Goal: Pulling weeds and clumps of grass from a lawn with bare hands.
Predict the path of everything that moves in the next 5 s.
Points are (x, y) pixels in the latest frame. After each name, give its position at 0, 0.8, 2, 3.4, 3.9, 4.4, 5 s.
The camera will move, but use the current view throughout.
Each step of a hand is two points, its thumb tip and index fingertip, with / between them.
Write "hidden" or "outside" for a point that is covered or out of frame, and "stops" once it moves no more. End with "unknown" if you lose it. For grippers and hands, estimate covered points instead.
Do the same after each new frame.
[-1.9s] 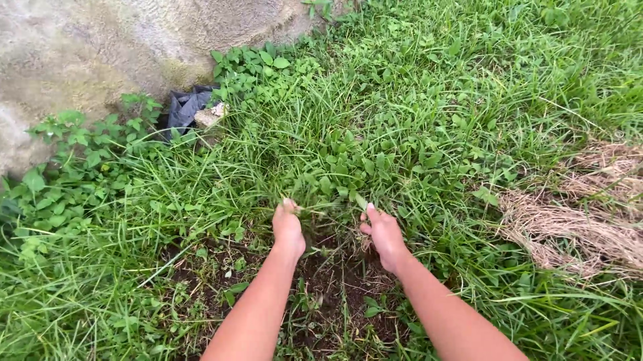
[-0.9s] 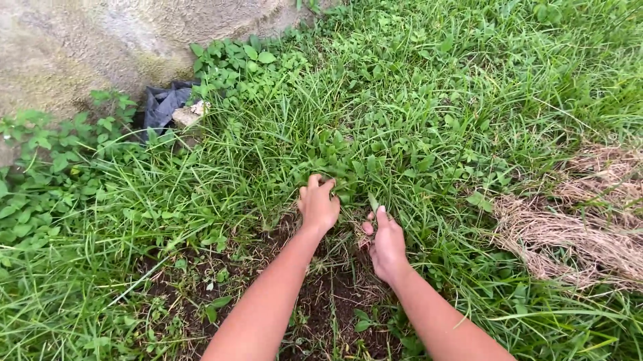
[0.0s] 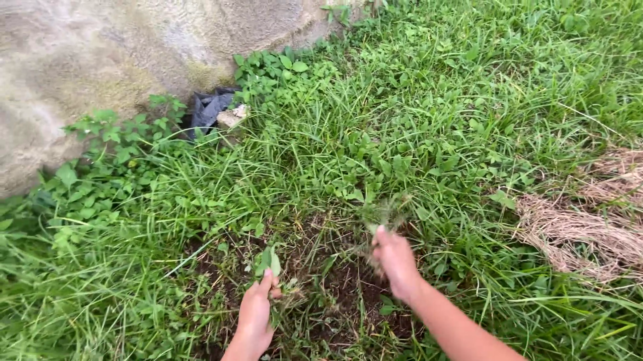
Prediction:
handful of weeds with dry roots: (380, 229) outside outside stops
handful of broadleaf weeds: (273, 278) outside outside stops
tuft of thin grass: hidden hidden hidden hidden (259, 249) (275, 235) (289, 206)
left hand: (267, 271)/(282, 280) (78, 360)/outside (255, 223)/(262, 225) (286, 259)/(290, 266) (253, 245)/(263, 250) (270, 229)/(280, 229) (290, 205)/(297, 214)
right hand: (377, 233)/(370, 247) outside/(121, 346) (344, 193)/(341, 192) (305, 232)/(314, 222) (301, 220)/(306, 222) (314, 208)/(313, 217) (331, 209)/(337, 220)

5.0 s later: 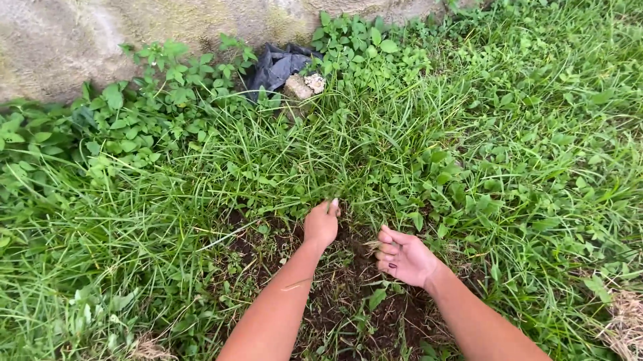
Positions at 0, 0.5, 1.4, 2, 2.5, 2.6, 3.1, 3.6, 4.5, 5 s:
grass clump with soil root ball: hidden hidden (365, 210) (358, 192) (379, 233) (375, 236) (360, 207) (378, 199) (195, 278) (163, 341)
tuft of thin grass: (333, 203) (317, 223) (317, 194) (304, 207) (306, 174) (319, 168) (331, 177) (314, 198) (159, 266) (137, 332)
left hand: (335, 203)/(337, 213) (305, 225)/(312, 234) (328, 205)/(308, 197) (296, 214)/(306, 225) (308, 179)/(316, 189) (319, 171)/(321, 182) (334, 174)/(328, 179) (311, 202)/(317, 213) (108, 314)/(130, 314) (35, 315)/(22, 301)
right hand: (385, 225)/(391, 242) (348, 222)/(366, 243) (359, 230)/(367, 231) (354, 195)/(360, 196) (382, 214)/(380, 223) (378, 215)/(378, 228) (349, 191)/(353, 192) (374, 190)/(369, 197) outside/(121, 317) (225, 269)/(220, 246)

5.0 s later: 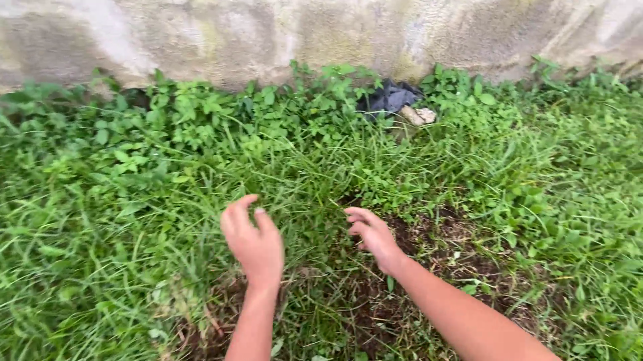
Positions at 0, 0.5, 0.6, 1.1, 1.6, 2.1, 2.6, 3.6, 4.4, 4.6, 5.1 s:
long grass clump with soil roots: hidden (370, 168) (370, 168) (370, 168) (370, 168) (370, 168) (365, 164) (344, 179) (373, 160) (361, 160) (337, 219)
small leafy weed bunch: hidden (400, 191) (400, 191) (398, 192) (399, 194) (390, 209) (392, 219) stops
left hand: (260, 213)/(255, 201) (365, 207)/(359, 198) (371, 204)/(363, 193) (358, 205)/(364, 213) (358, 206)/(364, 215) (349, 212)/(355, 219) (381, 184)/(359, 170) (335, 173)/(340, 180) (372, 167)/(375, 169) (359, 169)/(365, 173) (315, 217)/(324, 218)
right hand: (352, 229)/(347, 213) (407, 215)/(403, 204) (400, 212)/(402, 196) (393, 191)/(389, 195) (399, 195)/(397, 206) (396, 200)/(392, 208) (398, 204)/(393, 210) stops

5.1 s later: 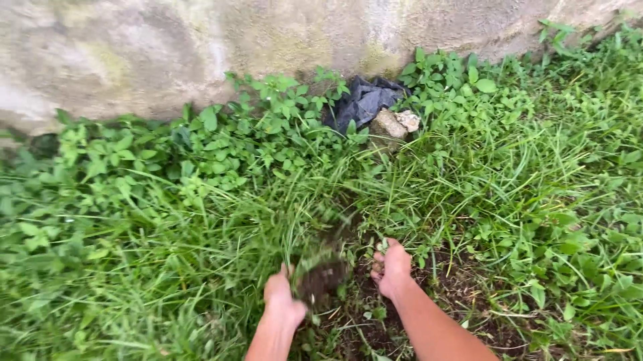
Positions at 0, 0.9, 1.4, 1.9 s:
long grass clump with soil roots: (309, 266) (154, 315) stops
small leafy weed bunch: (380, 251) (201, 342) stops
left hand: (282, 265)/(295, 265) (91, 350)/(71, 346) (301, 317)/(311, 313) (381, 274)/(390, 278)
right hand: (389, 242)/(380, 243) (194, 338)/(213, 299) (423, 294)/(410, 289) (469, 260)/(484, 236)

